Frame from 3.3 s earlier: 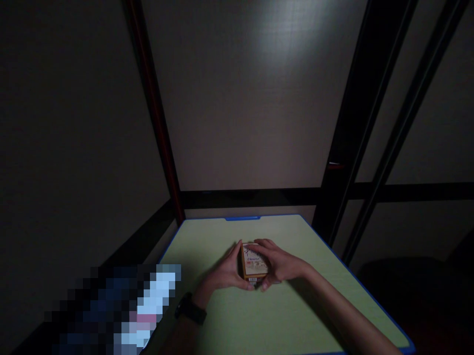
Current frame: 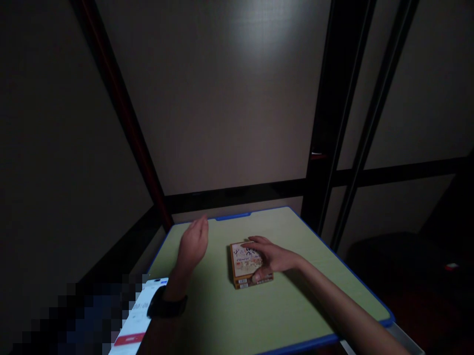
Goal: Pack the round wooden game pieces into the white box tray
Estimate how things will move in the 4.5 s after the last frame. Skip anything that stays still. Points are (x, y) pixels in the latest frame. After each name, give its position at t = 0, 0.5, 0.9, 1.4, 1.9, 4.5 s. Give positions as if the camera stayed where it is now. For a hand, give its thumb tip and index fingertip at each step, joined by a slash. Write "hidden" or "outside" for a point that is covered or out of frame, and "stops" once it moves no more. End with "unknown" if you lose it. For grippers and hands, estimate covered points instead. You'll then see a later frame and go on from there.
orange printed chess box lid: (250, 261) (251, 266) (251, 250) (280, 239) stops
white box tray: hidden hidden (250, 269) (250, 269) (247, 265) (192, 232)
left hand: (206, 221)/(208, 215) (228, 247)/(235, 250) (229, 247)/(234, 250) (229, 251)/(233, 247) (225, 247)/(230, 245) (200, 232)/(195, 225)
right hand: (257, 288)/(241, 247) (263, 294)/(243, 247) (266, 278)/(247, 238) (292, 259)/(277, 229) (267, 292)/(240, 246) unknown

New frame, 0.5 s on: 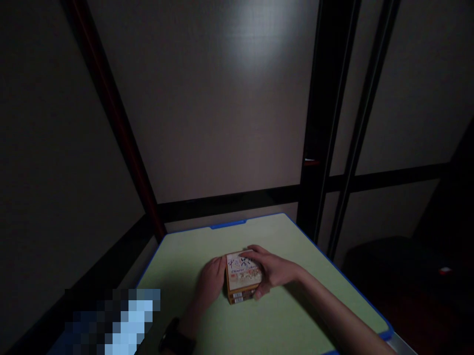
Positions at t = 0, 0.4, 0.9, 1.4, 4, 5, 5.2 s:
orange printed chess box lid: (247, 273) (247, 257) (277, 244) stops
white box tray: hidden (244, 278) (244, 278) (242, 273) (187, 239) (183, 240) (182, 240)
bunch of round wooden game pieces: hidden hidden (246, 265) (245, 267) hidden (197, 243) (196, 243)
left hand: (223, 254)/(231, 257) (224, 254)/(230, 256) (225, 257)/(229, 253) (220, 254)/(225, 251) (194, 239)/(190, 231) (190, 241)/(187, 232) (190, 244)/(189, 232)
right hand: (260, 303)/(239, 253) (262, 285)/(243, 243) (288, 264)/(273, 233) (264, 300)/(236, 252) unknown

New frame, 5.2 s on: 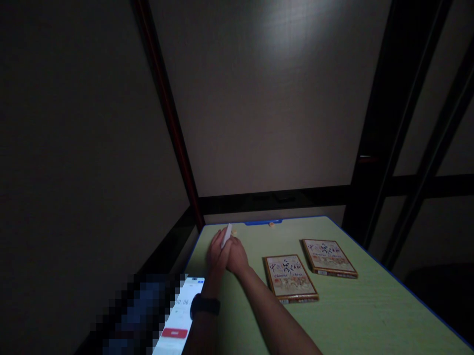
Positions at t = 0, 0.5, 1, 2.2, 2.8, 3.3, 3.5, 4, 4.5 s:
white box tray: (227, 237) (213, 238) (209, 235) (317, 228) (312, 227) stops
bunch of round wooden game pieces: (233, 240) (225, 246) (230, 247) (229, 250) (228, 247) (230, 244) (228, 244) (231, 248) (231, 249)
single round wooden game piece: (271, 225) (271, 225) (271, 225) (271, 225) (255, 221) (234, 227) hidden hidden hidden
left hand: (228, 240)/(227, 229) (212, 236)/(214, 231) (209, 233)/(209, 225) (283, 272)/(283, 259) (253, 248)/(253, 236) (236, 247)/(234, 240) (233, 246)/(232, 240) (221, 248)/(222, 239) (221, 247)/(225, 242)
right hand: (221, 250)/(220, 241) (225, 245)/(223, 245) (231, 245)/(230, 245) (333, 225)/(332, 228) (263, 229)/(260, 230) (245, 234)/(242, 239) (239, 234)/(236, 238) (241, 229)/(241, 234) (244, 234)/(240, 235)

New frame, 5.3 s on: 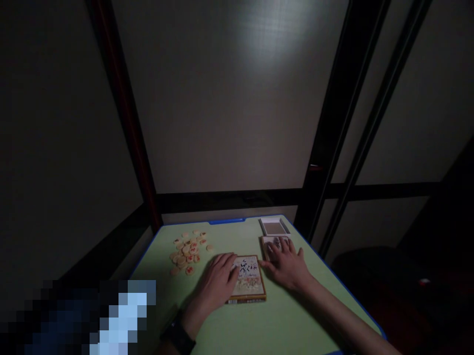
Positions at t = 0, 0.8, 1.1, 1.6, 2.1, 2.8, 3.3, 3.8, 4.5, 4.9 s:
orange printed chess box lid: (278, 251) (288, 236) stops
orange printed chess box lid: (246, 278) (246, 278) (243, 279) (257, 262) (296, 281) (303, 283) stops
left hand: (236, 266)/(239, 256) (227, 258)/(231, 252) (224, 258)/(231, 258) (217, 251)/(227, 255) (208, 249)/(211, 246) (206, 250)/(208, 244) (209, 249)/(209, 241) (205, 247)/(201, 239) (212, 245)/(206, 233) (217, 244)/(214, 232)
right hand: (261, 259)/(268, 243) (273, 246)/(276, 230) (245, 321)/(228, 264) (264, 298)/(249, 244) (307, 316)/(282, 265) (234, 329)/(226, 273) unknown

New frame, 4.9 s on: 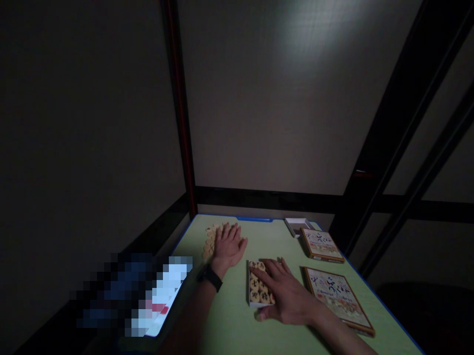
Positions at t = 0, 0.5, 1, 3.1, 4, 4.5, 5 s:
white box tray: (268, 283) (268, 283) (268, 283) (218, 234) (219, 239) (225, 235) (227, 234)
bunch of round wooden game pieces: (223, 240) (226, 244) (237, 240) stops
bunch of round wooden game pieces: (266, 281) (266, 281) (266, 281) (218, 234) hidden hidden hidden
left hand: (245, 240)/(242, 228) (216, 248)/(221, 249) (201, 235)/(203, 236) unknown
right hand: (259, 327)/(250, 269) (257, 317)/(251, 269) (256, 318)/(251, 269) (214, 226)/(214, 219) (224, 223)/(216, 218) (232, 222)/(222, 219) (228, 228)/(223, 226)

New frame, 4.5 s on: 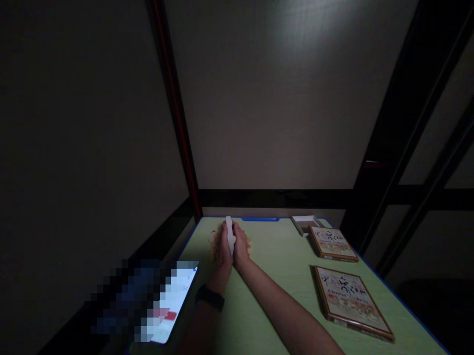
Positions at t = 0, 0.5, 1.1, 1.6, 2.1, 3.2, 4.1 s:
white box tray: (230, 237) (232, 236) (221, 233) (223, 232) (219, 231) (230, 231) (279, 234)
bunch of round wooden game pieces: hidden hidden (230, 253) (229, 267) (229, 265) (233, 265) (229, 250)
right hand: (236, 223)/(227, 221) (233, 229)/(228, 227) (233, 235)/(227, 234) (224, 246)/(222, 238) (221, 250)/(220, 247) (246, 237)/(246, 221) (314, 312)/(300, 293)

